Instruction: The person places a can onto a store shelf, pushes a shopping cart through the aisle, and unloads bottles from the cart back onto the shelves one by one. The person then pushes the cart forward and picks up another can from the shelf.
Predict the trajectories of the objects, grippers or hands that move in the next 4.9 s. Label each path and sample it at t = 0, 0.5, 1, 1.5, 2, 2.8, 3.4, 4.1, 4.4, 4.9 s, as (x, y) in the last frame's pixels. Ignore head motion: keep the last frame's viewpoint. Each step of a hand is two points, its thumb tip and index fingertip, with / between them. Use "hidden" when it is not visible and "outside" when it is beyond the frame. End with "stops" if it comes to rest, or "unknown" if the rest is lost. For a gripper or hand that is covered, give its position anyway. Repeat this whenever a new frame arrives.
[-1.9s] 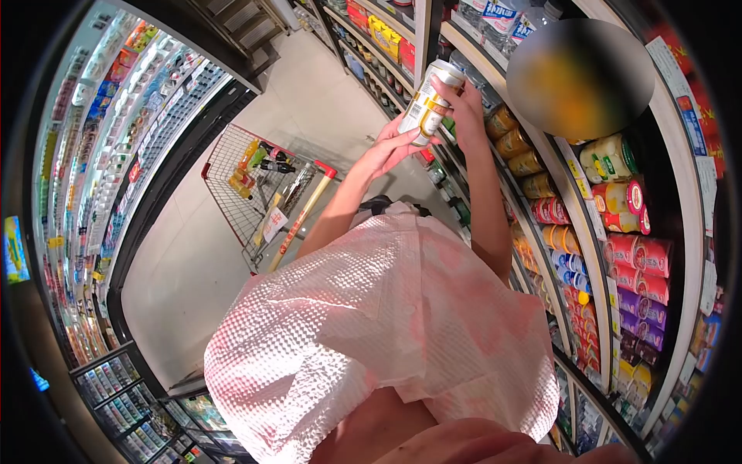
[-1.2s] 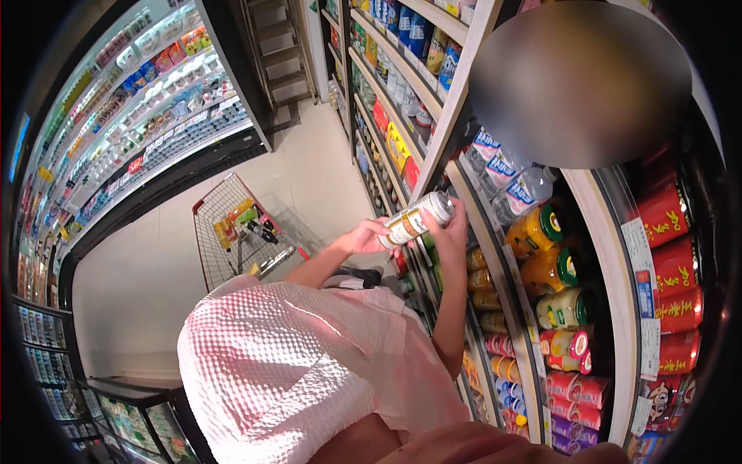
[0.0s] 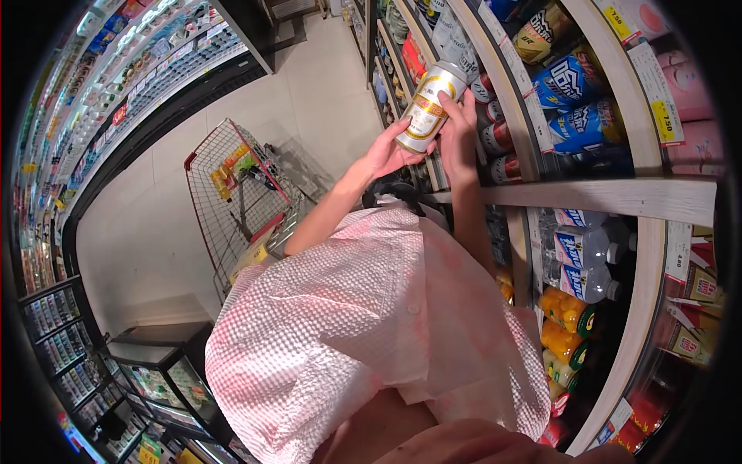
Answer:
white and gold beer can: (431, 107) (406, 60) (376, 8) outside outside outside outside outside outside outside
left hand: (404, 114)/(436, 125) (387, 73)/(409, 81) (363, 18)/(381, 27) outside/(358, 9) outside outside outside outside outside outside
right hand: (443, 94)/(448, 80) (401, 65)/(416, 48) outside outside outside outside outside outside outside outside

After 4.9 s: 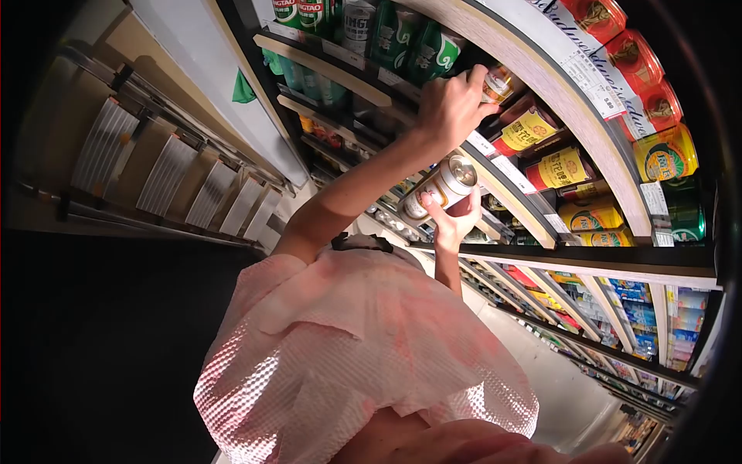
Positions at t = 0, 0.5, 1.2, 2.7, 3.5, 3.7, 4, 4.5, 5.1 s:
white and gold beer can: (441, 188) (436, 204) (468, 139) (474, 90) stops
white and gold beer can: (497, 85) (480, 71) (486, 76) hidden hidden hidden hidden hidden hidden
dark beer can with yellow label: (559, 169) (559, 169) (559, 169) (565, 172) (558, 164) (561, 167) (563, 170) (571, 180) (572, 178)
left hand: (494, 111)/(479, 78) (487, 89)/(465, 79) (467, 124)/(476, 88) (497, 113)/(478, 65) (522, 158)/(504, 110) (524, 157)/(503, 109) (524, 162)/(524, 124) (529, 210)/(551, 161) (530, 211)/(552, 156)
right hand: (423, 197)/(454, 170) (420, 214)/(452, 188) (480, 156)/(506, 123) (557, 189)/(584, 191) (542, 179)/(578, 171) (546, 180)/(579, 172) (548, 181)/(582, 176) (553, 188)/(587, 188) (553, 187)/(589, 186)

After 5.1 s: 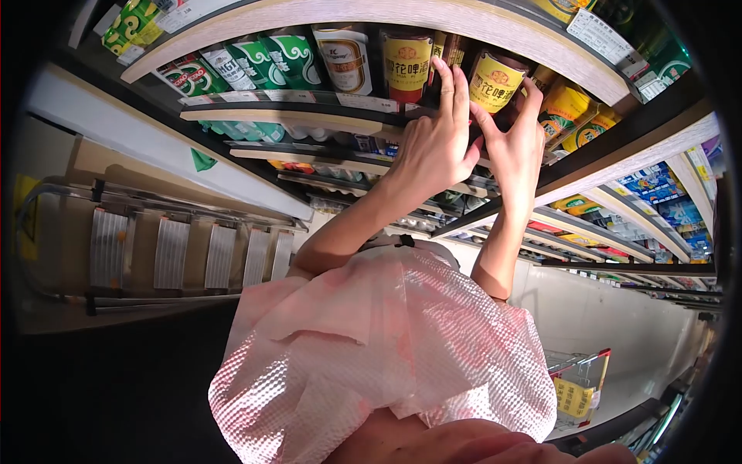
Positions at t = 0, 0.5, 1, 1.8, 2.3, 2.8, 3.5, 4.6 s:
wire shopping cart with red trim: (575, 387) (575, 387) (575, 387) (575, 387) (575, 387) (524, 408) (531, 406) (565, 411)
left hand: (472, 146)/(453, 72) (466, 149)/(461, 79) (428, 204)/(428, 179) (376, 389)/(380, 393) (520, 364)/(523, 369) (542, 378)/(542, 388) (551, 366)/(543, 373) (599, 371)/(596, 374)
right hand: (475, 104)/(522, 80) (468, 99)/(518, 74) (497, 157)/(515, 148) (382, 272)/(375, 263) (422, 285)/(409, 280) (476, 312)/(472, 308) (550, 301)/(549, 299) (588, 311)/(586, 311)

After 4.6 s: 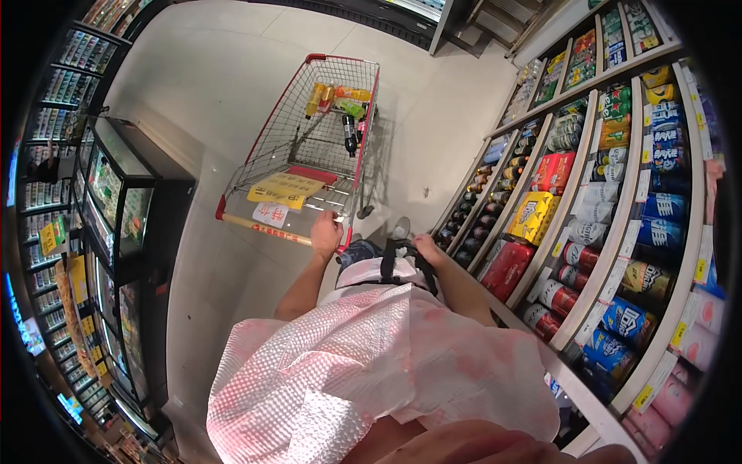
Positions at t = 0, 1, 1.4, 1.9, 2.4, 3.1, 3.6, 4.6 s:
wire shopping cart with red trim: (313, 142) (282, 214) (273, 303) (259, 329) (242, 351) (231, 382) (227, 402) (208, 426)
left hand: (338, 223)/(335, 216) (314, 265)/(306, 259) (270, 373)/(267, 366) (290, 361)/(290, 359) (245, 372)/(241, 358) (231, 394)/(228, 385) (207, 395)/(205, 390) (188, 416)/(187, 411)
right hand: (415, 240)/(412, 241) outside outside outside outside (209, 430)/(209, 433) (239, 420)/(240, 418) (211, 436)/(212, 435)

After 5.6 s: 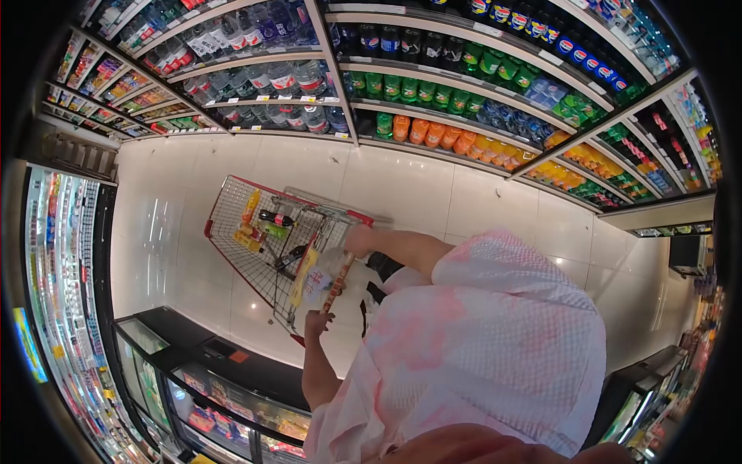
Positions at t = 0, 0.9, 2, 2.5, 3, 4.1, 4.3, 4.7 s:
wire shopping cart with red trim: (281, 247) (396, 297) (515, 316) (555, 318) (586, 315) (596, 300) (595, 301) (601, 303)
black Pepsi bottle: (291, 256) (291, 256) (291, 256) (291, 256) (291, 256) (568, 311) (593, 311) (645, 300)
left hand: (332, 315)/(328, 319) (470, 349)/(460, 354) (567, 352)/(558, 358) (597, 351)/(590, 353) (615, 348)/(610, 347) (563, 312)/(565, 307) (589, 312)/(591, 306) (636, 299)/(640, 293)
right hand: (361, 253)/(358, 250) (497, 292)/(494, 288) (582, 307)/(575, 305) (612, 312)/(610, 304) (628, 300)/(627, 297) (636, 287)/(639, 288) (636, 285)/(638, 284) (653, 301)/(654, 292)

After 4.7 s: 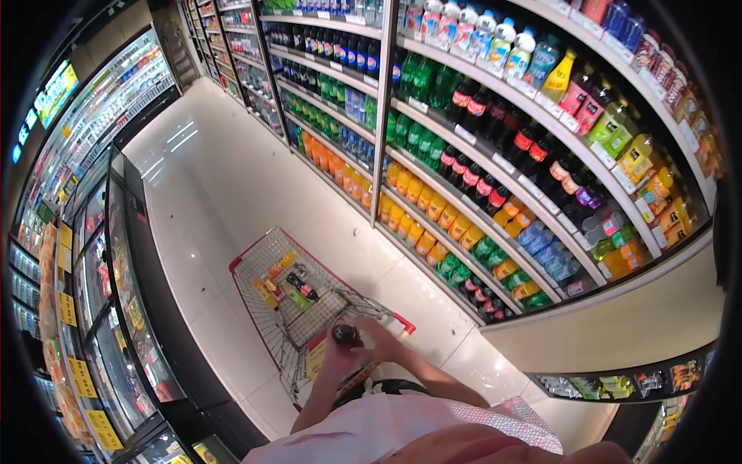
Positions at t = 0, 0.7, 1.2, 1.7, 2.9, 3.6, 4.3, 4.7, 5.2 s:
wire shopping cart with red trim: (304, 307) (304, 307) (304, 307) (304, 307) (240, 168) (237, 148) (230, 141) (225, 141) (220, 144)
black Pepsi bottle: (344, 338) (361, 305) (263, 237) (253, 218) (254, 108) (265, 44) (284, 34) (288, 35) (292, 36)
left hand: (333, 325)/(349, 326) (342, 326)/(341, 316) (273, 266)/(276, 264) (243, 239)/(259, 252) (199, 186)/(199, 189) (194, 155)/(195, 159) (193, 143)/(193, 147) stops
right hand: (355, 349)/(354, 323) (354, 277)/(367, 250) (266, 203)/(262, 198) (257, 209)/(260, 190) (252, 108)/(261, 101) (263, 44)/(269, 39) (278, 36)/(289, 29) (283, 35)/(293, 33) (286, 43)/(294, 36)

